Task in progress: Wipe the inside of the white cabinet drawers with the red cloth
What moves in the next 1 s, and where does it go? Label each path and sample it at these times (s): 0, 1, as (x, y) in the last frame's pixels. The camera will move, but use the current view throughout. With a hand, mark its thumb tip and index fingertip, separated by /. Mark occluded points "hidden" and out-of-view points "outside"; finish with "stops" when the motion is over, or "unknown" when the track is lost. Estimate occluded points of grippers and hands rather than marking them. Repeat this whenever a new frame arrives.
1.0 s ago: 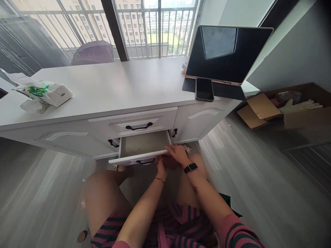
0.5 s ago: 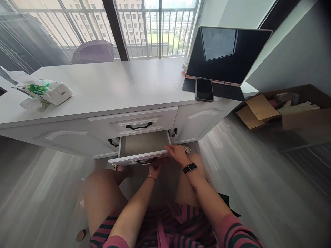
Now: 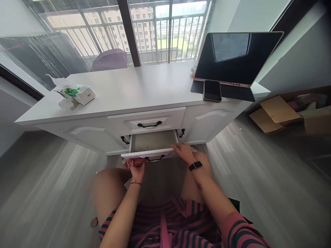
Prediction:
red cloth: (136, 163) (153, 156)
left hand: (133, 158)/(134, 158) (145, 154)/(145, 152)

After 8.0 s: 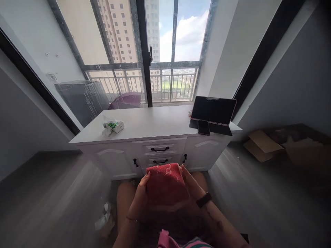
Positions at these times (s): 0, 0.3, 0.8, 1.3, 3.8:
red cloth: (165, 185) (161, 185) (167, 189) (164, 199) (175, 155)
white drawer with black handle: (160, 148) (160, 148) (160, 148) (160, 148) (162, 176)
left hand: (149, 173)/(157, 172) (152, 177)/(150, 170) (152, 198)/(157, 184) (156, 204)/(160, 198) (162, 181)/(162, 181)
right hand: (181, 167)/(172, 170) (170, 180)/(168, 173) (171, 199)/(170, 183) (177, 203)/(170, 196) (177, 152)/(173, 150)

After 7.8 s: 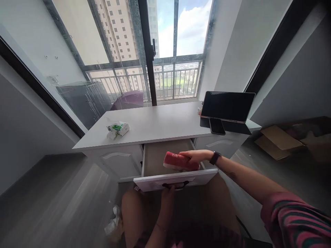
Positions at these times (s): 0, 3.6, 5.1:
red cloth: (180, 162) (207, 164) hidden
right hand: (190, 165)/(180, 162) (209, 163)/(207, 159) unknown

